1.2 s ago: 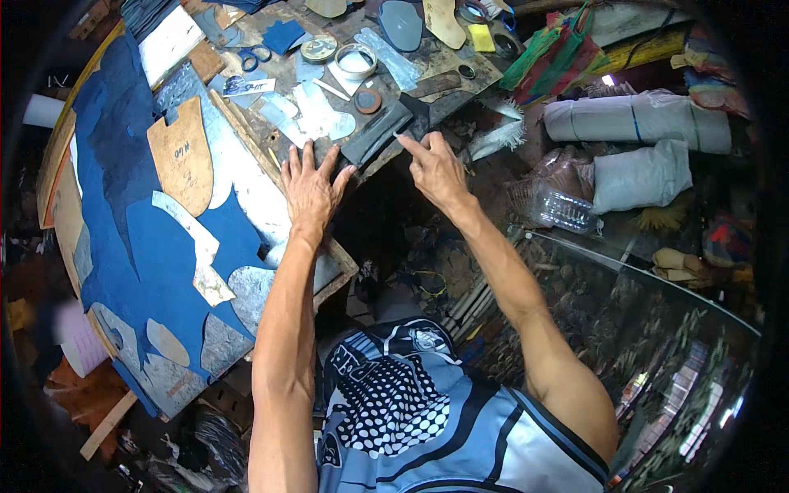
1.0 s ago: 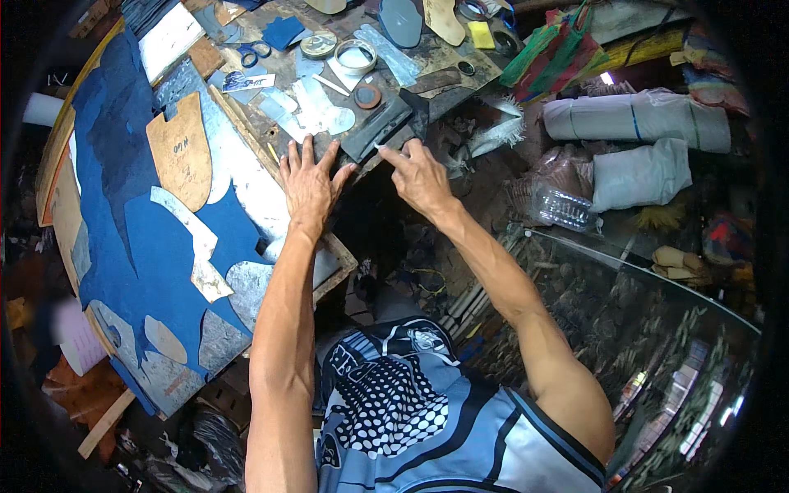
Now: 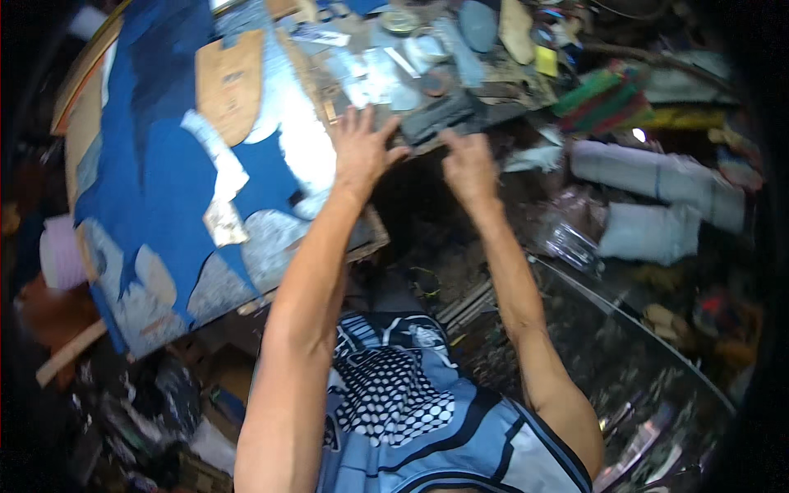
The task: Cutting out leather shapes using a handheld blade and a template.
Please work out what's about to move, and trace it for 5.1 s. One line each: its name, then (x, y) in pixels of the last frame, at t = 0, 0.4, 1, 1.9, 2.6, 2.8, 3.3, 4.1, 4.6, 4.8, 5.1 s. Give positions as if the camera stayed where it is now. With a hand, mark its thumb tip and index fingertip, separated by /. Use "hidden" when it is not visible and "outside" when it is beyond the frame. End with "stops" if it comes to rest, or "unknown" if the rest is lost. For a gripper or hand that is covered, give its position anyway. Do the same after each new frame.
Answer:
small handheld cutting blade: (445, 133) (468, 129) (459, 125) (453, 129) (459, 126) (447, 130) (451, 132) (421, 146) (423, 141) (423, 143) (435, 144)
left hand: (408, 148)/(398, 115) (424, 150)/(416, 115) (419, 146)/(407, 112) (407, 150)/(396, 117) (406, 142)/(395, 116) (406, 145)/(395, 117) (404, 149)/(396, 117) (399, 151)/(389, 121) unknown
right hand: (458, 153)/(450, 131) (473, 151)/(465, 128) (465, 149)/(456, 126) (458, 154)/(452, 133) (452, 156)/(448, 134) (446, 160)/(442, 138) (446, 161)/(443, 140) (434, 163)/(427, 140) stops

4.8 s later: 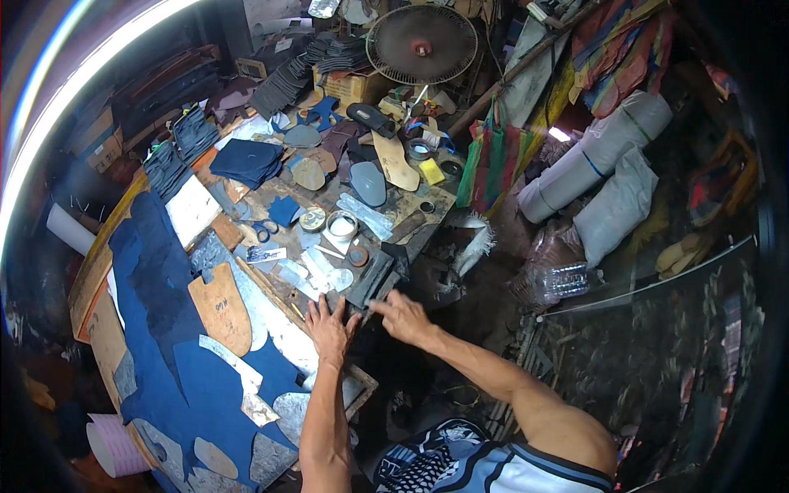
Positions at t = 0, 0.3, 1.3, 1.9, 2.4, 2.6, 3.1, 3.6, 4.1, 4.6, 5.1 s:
small handheld cutting blade: (371, 303) (380, 299) (381, 291) (383, 286) (379, 296) (381, 291) (374, 305) (396, 298) (388, 289) (378, 304) (377, 303)
right hand: (389, 312)/(376, 298) (389, 314)/(377, 302) (394, 307)/(381, 293) (391, 308)/(379, 294) (392, 307)/(381, 293) (393, 304)/(382, 290) (392, 308)/(380, 296) (394, 303)/(386, 286) (390, 293)/(387, 280) (386, 302)/(381, 290) (384, 302)/(379, 288)

